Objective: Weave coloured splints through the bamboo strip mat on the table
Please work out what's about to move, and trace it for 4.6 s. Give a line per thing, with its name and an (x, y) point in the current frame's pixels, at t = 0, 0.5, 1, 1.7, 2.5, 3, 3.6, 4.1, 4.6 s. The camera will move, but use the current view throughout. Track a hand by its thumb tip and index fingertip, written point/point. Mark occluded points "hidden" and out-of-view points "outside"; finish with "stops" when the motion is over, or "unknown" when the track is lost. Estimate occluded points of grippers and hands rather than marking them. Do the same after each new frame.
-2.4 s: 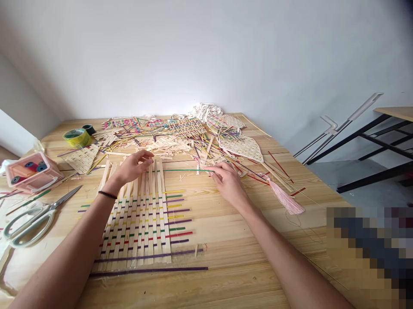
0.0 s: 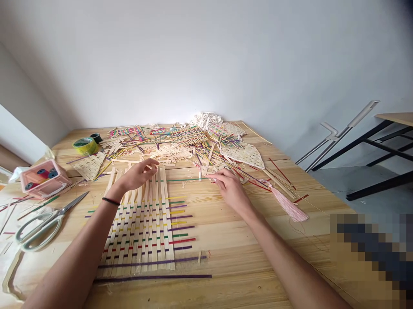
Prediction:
left hand: (159, 170)/(159, 167) (160, 171)/(159, 169) (161, 173)/(160, 171) (160, 174)/(160, 171) (160, 174)/(160, 171) (161, 175)/(161, 173) (159, 179)/(163, 176) stops
right hand: (217, 179)/(204, 177) (217, 180)/(204, 177) (217, 180)/(206, 179) (218, 180)/(205, 179) (212, 182)/(200, 181) (205, 185)/(193, 184) stops

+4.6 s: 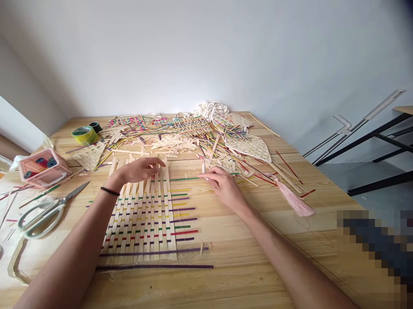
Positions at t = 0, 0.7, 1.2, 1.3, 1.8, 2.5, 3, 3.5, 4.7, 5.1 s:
left hand: (162, 171)/(165, 169) (153, 158)/(156, 150) (150, 160)/(155, 155) (150, 159)/(154, 154) (153, 156)/(154, 149) (154, 159)/(153, 150) (155, 165)/(156, 154) (156, 174)/(158, 157) stops

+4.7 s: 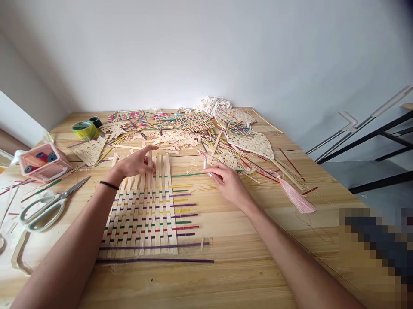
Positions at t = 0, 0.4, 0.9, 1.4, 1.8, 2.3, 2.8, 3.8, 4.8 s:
thin green splint: (199, 173) (199, 174) (199, 174) (198, 176) (199, 175) (198, 176) (199, 176) (201, 175) (188, 173)
left hand: (155, 171)/(159, 150) (156, 172)/(159, 150) (153, 167)/(156, 148) (151, 168)/(158, 151) (148, 167)/(157, 152) (146, 168)/(158, 153) (147, 168)/(158, 154) (148, 144)/(150, 137) (96, 178)/(99, 176)
right hand: (211, 173)/(199, 173) (209, 174)/(198, 175) (208, 175)/(198, 174) (208, 175)/(199, 176) (208, 175)/(199, 176) (207, 176)/(197, 177) (205, 176)/(195, 176) (207, 174)/(202, 175) (202, 166)/(199, 161)

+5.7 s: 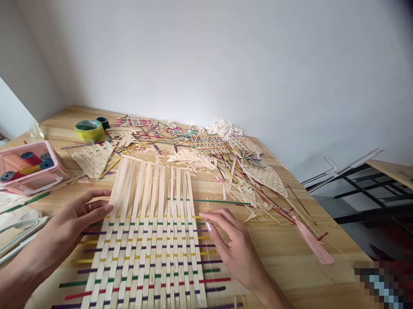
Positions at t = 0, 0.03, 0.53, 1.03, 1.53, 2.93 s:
left hand: (118, 203)/(116, 196) (119, 205)/(117, 197) (119, 221)/(118, 211) unknown
right hand: (211, 223)/(200, 219) (211, 222)/(200, 217) (173, 167)/(165, 164) (167, 169)/(161, 169) (167, 167)/(162, 162) (161, 181)/(166, 183)

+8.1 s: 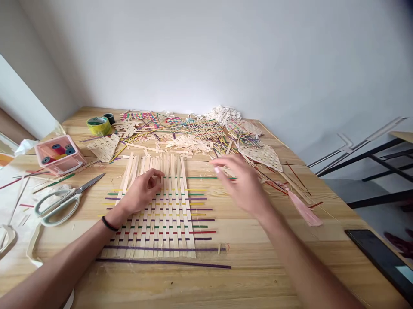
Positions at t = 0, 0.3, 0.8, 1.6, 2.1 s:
right hand: (210, 172)/(206, 168) (203, 177)/(199, 175) stops

